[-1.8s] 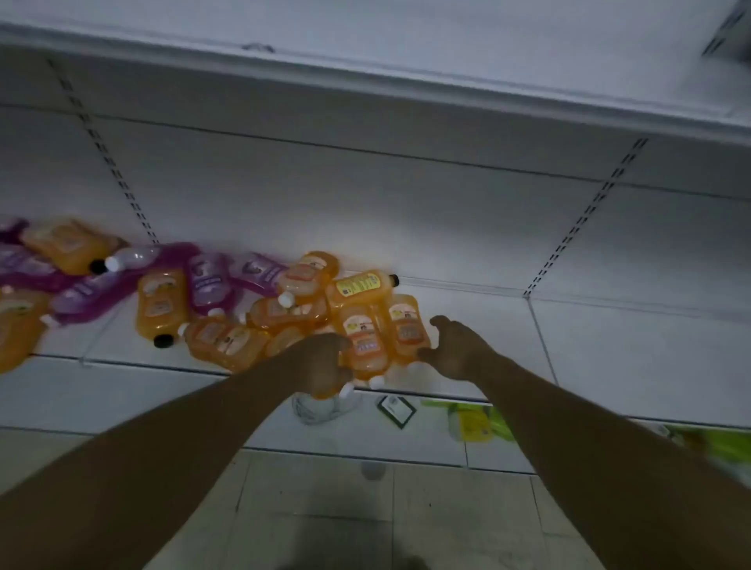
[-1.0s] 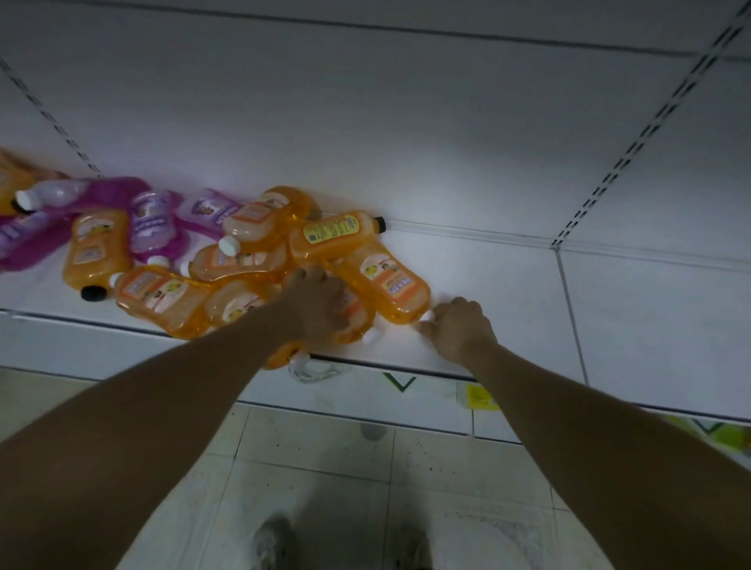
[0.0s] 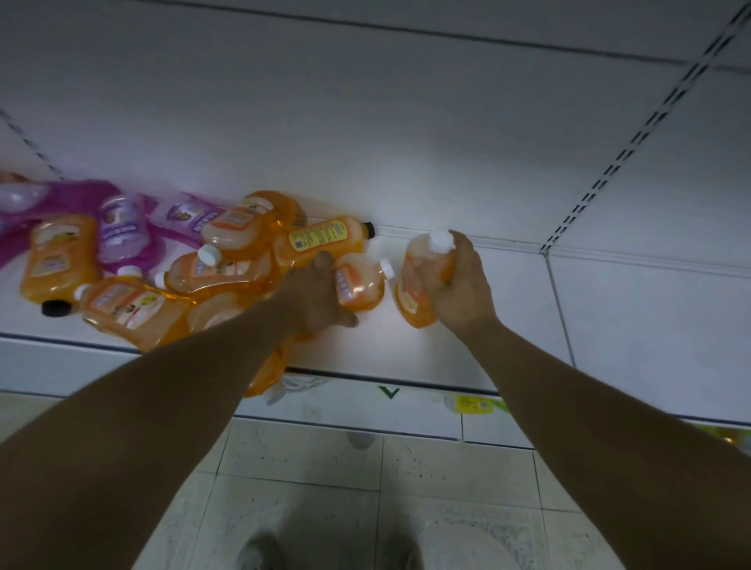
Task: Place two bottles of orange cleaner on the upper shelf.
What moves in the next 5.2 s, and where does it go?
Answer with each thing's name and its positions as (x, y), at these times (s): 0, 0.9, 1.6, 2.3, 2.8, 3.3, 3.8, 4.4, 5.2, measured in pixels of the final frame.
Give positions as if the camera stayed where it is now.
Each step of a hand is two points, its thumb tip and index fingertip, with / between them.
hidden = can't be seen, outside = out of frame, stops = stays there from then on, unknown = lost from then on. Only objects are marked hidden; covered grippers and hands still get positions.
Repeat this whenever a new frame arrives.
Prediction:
orange cleaner bottle with white cap: (422, 280) (323, 316) hidden hidden hidden outside outside hidden hidden
orange cleaner bottle with white cap: (350, 286) (112, 329) hidden hidden hidden outside outside hidden outside
left hand: (361, 324)/(334, 256) (145, 337)/(78, 193) unknown
right hand: (416, 255)/(442, 232) (348, 211)/(433, 94) unknown

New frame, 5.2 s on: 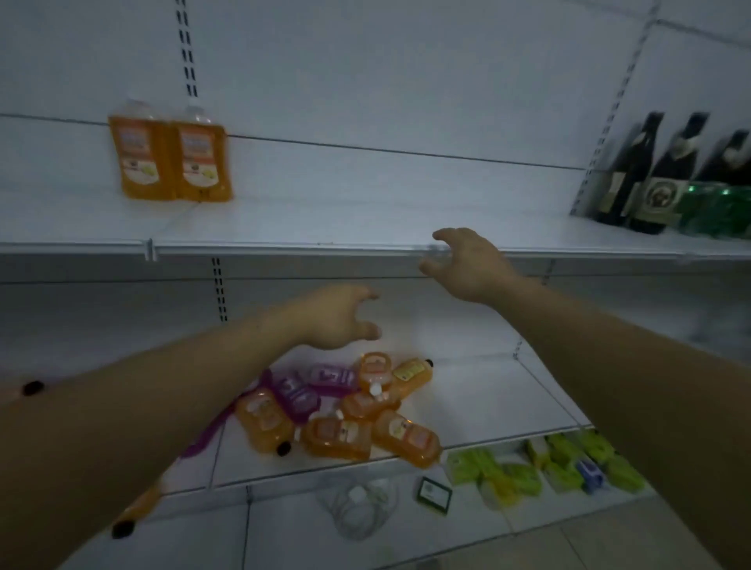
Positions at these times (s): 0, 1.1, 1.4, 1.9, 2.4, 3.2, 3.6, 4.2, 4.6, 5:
orange cleaner bottle with white cap: (337, 436) (337, 436) (337, 438) (339, 445) (339, 449) (267, 358) (163, 215) (92, 167) (91, 158) (107, 153)
orange cleaner bottle with white cap: (406, 437) (406, 437) (404, 435) (409, 415) (409, 411) (348, 330) (291, 199) (239, 172) (196, 162) (182, 156)
left hand: (383, 327)/(378, 286) (354, 443)/(332, 441) (361, 424)/(317, 436) (357, 440)/(335, 449) (363, 440)/(329, 448) (293, 375)/(273, 351) (198, 238)/(133, 198) (122, 177)/(76, 152) (108, 175)/(76, 142) (123, 176)/(106, 148)
right hand: (418, 260)/(436, 231) (410, 427)/(415, 412) (417, 467)/(409, 419) (417, 429)/(408, 387) (403, 414)/(408, 379) (360, 294)/(357, 266) (311, 155)/(314, 128) (240, 141)/(264, 120) (182, 150)/(221, 119) (171, 163)/(205, 122)

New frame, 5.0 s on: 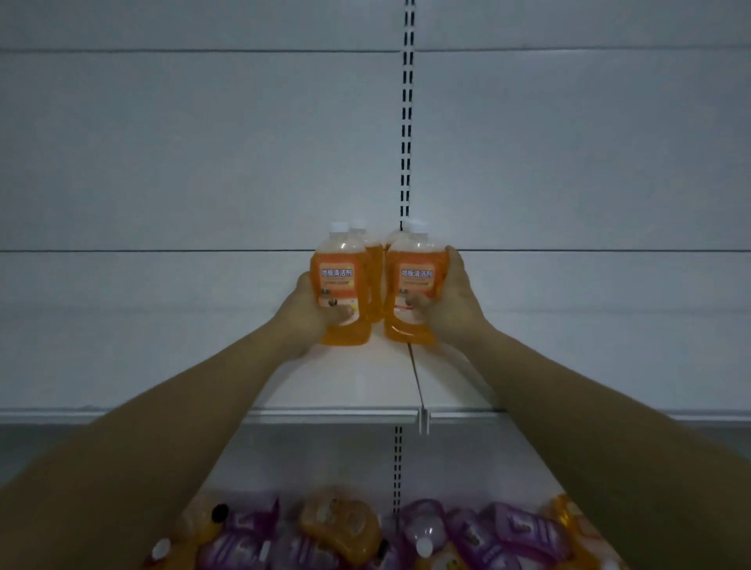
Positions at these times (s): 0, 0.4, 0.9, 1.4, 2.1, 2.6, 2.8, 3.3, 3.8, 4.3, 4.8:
orange cleaner bottle with white cap: (341, 287) (350, 283) (353, 282) (310, 280) stops
orange cleaner bottle with white cap: (414, 286) (410, 279) (411, 279) (390, 281) (410, 279) stops
left hand: (358, 310)/(336, 280) (359, 302)/(336, 271) (363, 298)/(337, 269) (325, 295)/(314, 269) (321, 284)/(282, 241) (380, 288)/(367, 227) (360, 297)/(346, 235) (382, 333)/(369, 291) (632, 551)/(599, 447) outside outside
right hand: (403, 294)/(435, 247) (399, 295)/(427, 244) (396, 292)/(430, 243) (392, 293)/(408, 245) (388, 303)/(433, 246) (399, 300)/(444, 242) (403, 301)/(444, 243) (421, 305)/(441, 263) (629, 424)/(639, 374) outside outside/(648, 546)

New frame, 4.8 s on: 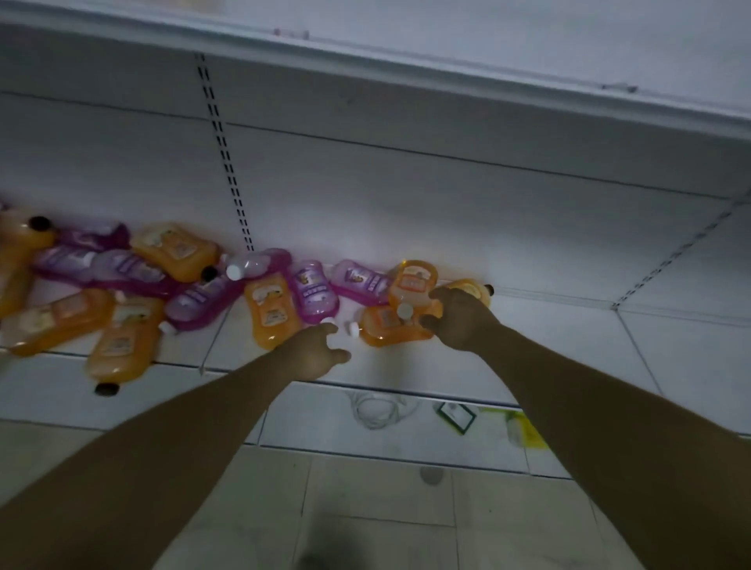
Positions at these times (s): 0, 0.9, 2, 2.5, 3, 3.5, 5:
orange cleaner bottle with white cap: (393, 326) (391, 322) (354, 359) (259, 379) hidden outside outside
orange cleaner bottle with white cap: (412, 286) (431, 296) (415, 337) (384, 336) (20, 51) outside outside
left hand: (353, 352)/(335, 325) (352, 311)/(362, 308) (359, 352)/(341, 319) (235, 322)/(247, 290) unknown
right hand: (418, 317)/(431, 291) (417, 278)/(413, 262) (416, 338)/(431, 313) (402, 271)/(413, 269) unknown

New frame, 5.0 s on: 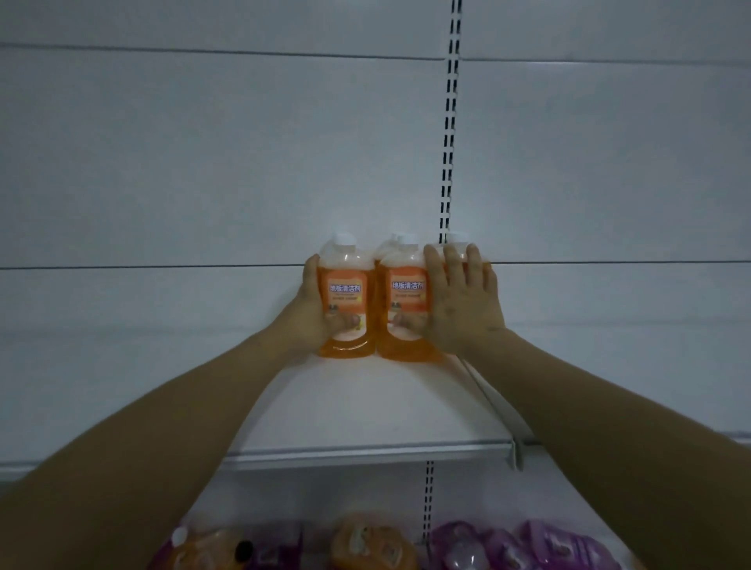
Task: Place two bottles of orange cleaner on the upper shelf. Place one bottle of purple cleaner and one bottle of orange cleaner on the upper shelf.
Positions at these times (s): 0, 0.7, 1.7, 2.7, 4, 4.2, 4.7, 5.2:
orange cleaner bottle with black cap: (665, 551) (665, 551) (665, 551) (665, 551) (665, 551) (665, 557) outside outside
purple cleaner bottle with white cap: (569, 548) (569, 548) (569, 548) (569, 548) (569, 548) (574, 556) outside outside
left hand: (358, 322)/(323, 255) (400, 311)/(330, 242) (412, 306)/(348, 243) (548, 431)/(515, 356) outside outside/(582, 557) outside/(614, 566) outside
right hand: (393, 312)/(432, 242) (427, 312)/(455, 241) (460, 310)/(492, 237) (517, 324)/(526, 283) outside/(689, 552) outside/(670, 557) outside outside

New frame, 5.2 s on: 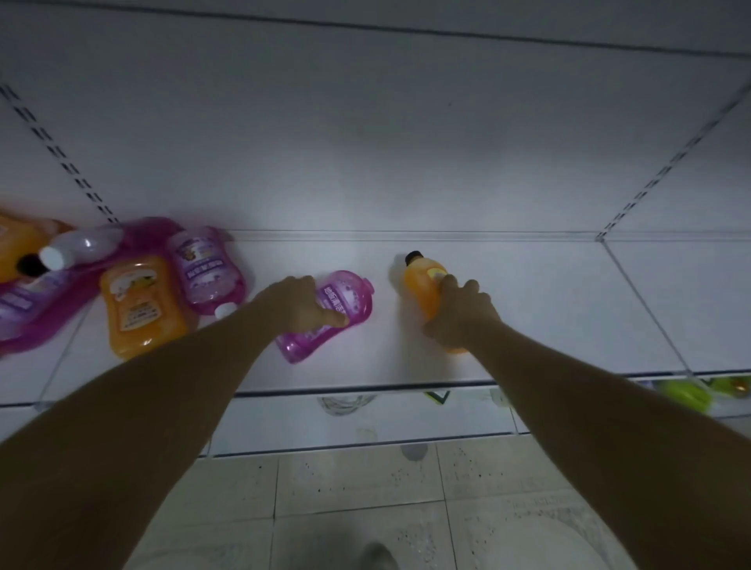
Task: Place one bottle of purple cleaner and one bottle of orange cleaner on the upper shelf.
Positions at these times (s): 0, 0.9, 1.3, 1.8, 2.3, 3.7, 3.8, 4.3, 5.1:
orange cleaner bottle with black cap: (433, 294) (94, 273) hidden hidden hidden hidden hidden hidden hidden
purple cleaner bottle with white cap: (327, 315) outside hidden hidden hidden hidden hidden hidden hidden

